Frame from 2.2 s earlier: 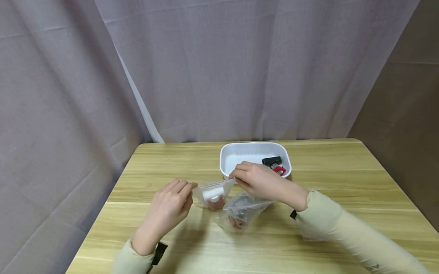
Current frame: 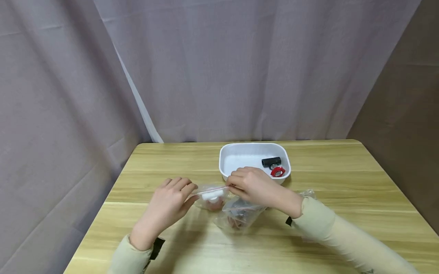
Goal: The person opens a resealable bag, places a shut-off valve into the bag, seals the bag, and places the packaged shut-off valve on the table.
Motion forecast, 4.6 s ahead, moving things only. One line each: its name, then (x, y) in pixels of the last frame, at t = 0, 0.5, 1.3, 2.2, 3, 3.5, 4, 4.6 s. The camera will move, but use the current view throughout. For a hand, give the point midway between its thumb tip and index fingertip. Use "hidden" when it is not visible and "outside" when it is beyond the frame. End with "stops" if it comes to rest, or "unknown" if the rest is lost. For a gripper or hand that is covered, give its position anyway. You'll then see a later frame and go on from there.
clear zip bag containing white valve with red handle: (213, 198) (217, 201) (218, 202) (214, 200) (212, 199) (212, 199) (208, 197) (203, 195)
left hand: (206, 192) (228, 189) (229, 193) (214, 193) (202, 194) (196, 192) (190, 189) (188, 189)
right hand: (234, 188) (232, 189) (235, 194) (237, 194) (239, 194) (240, 193) (236, 186) (232, 179)

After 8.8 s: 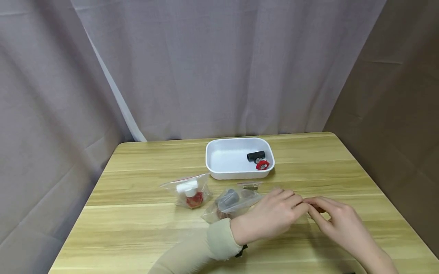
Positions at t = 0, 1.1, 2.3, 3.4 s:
clear resealable plastic bag: (302, 212) (293, 193) (282, 196) (283, 202)
left hand: (308, 207) (298, 217) (279, 187) (275, 191)
right hand: (312, 206) (318, 181) (299, 185) (269, 140)

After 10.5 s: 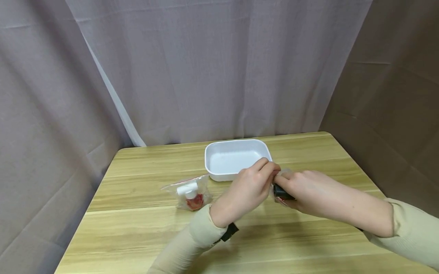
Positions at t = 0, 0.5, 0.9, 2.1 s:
clear resealable plastic bag: (279, 190) (283, 197) (288, 202) (293, 215)
black shut-off valve with red handwheel: (282, 193) (285, 195) (289, 201) (292, 214)
left hand: (283, 171) (287, 174) (291, 180) (294, 190)
right hand: (288, 195) (294, 195) (300, 201) (299, 206)

